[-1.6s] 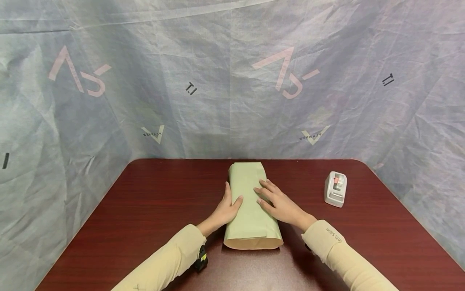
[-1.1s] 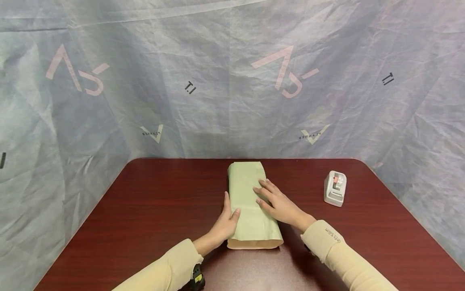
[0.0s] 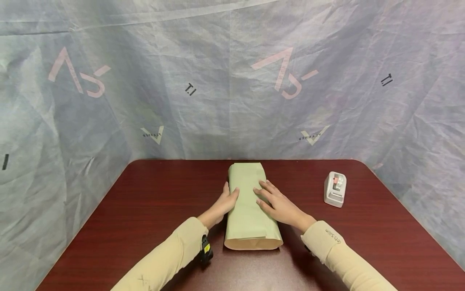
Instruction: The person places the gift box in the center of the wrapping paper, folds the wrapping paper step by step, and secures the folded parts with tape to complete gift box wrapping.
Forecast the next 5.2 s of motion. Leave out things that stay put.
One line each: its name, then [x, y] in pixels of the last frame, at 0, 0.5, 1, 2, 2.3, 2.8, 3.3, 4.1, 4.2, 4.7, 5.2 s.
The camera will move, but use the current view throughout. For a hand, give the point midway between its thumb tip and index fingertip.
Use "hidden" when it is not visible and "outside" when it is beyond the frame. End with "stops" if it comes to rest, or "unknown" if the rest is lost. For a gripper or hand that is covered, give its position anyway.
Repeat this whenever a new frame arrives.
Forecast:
left hand: [232, 185] [230, 173] [230, 167] [244, 195] [244, 196] unknown

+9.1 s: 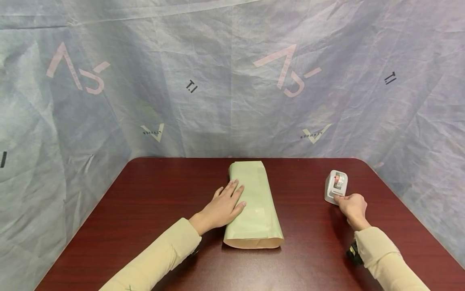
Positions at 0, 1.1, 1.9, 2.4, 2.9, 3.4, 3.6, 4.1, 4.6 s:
right hand: [339, 204] [330, 192] [291, 187] [272, 190] [264, 193] [262, 190] [262, 190] [262, 191] [266, 189]

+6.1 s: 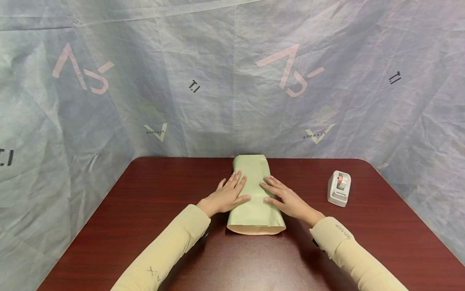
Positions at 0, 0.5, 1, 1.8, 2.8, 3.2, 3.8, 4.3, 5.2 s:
left hand: [249, 186] [251, 193] [250, 194] [249, 196] [248, 195] [248, 196] [248, 198] [249, 194] unknown
right hand: [263, 192] [263, 194] [261, 195] [262, 197] [262, 197] [264, 196] [264, 196] [273, 201] [275, 207]

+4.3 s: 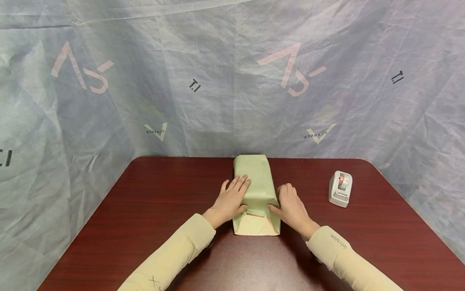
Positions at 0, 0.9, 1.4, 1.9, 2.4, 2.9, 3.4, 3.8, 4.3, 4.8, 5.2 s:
right hand: [274, 202] [276, 207] [276, 207] [278, 215] [277, 219] [279, 223] [279, 229] [279, 219] [278, 215] [270, 193] [262, 193]

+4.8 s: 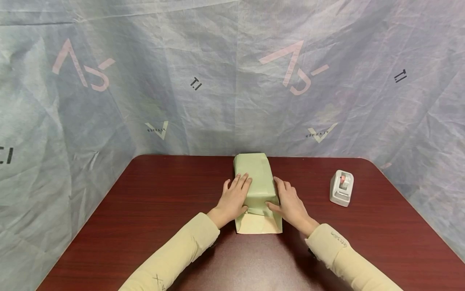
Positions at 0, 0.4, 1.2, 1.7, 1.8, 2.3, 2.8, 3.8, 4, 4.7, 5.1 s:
left hand: [251, 194] [248, 193] [238, 220] [239, 218] [238, 216] [237, 215] [238, 217] [249, 193] stops

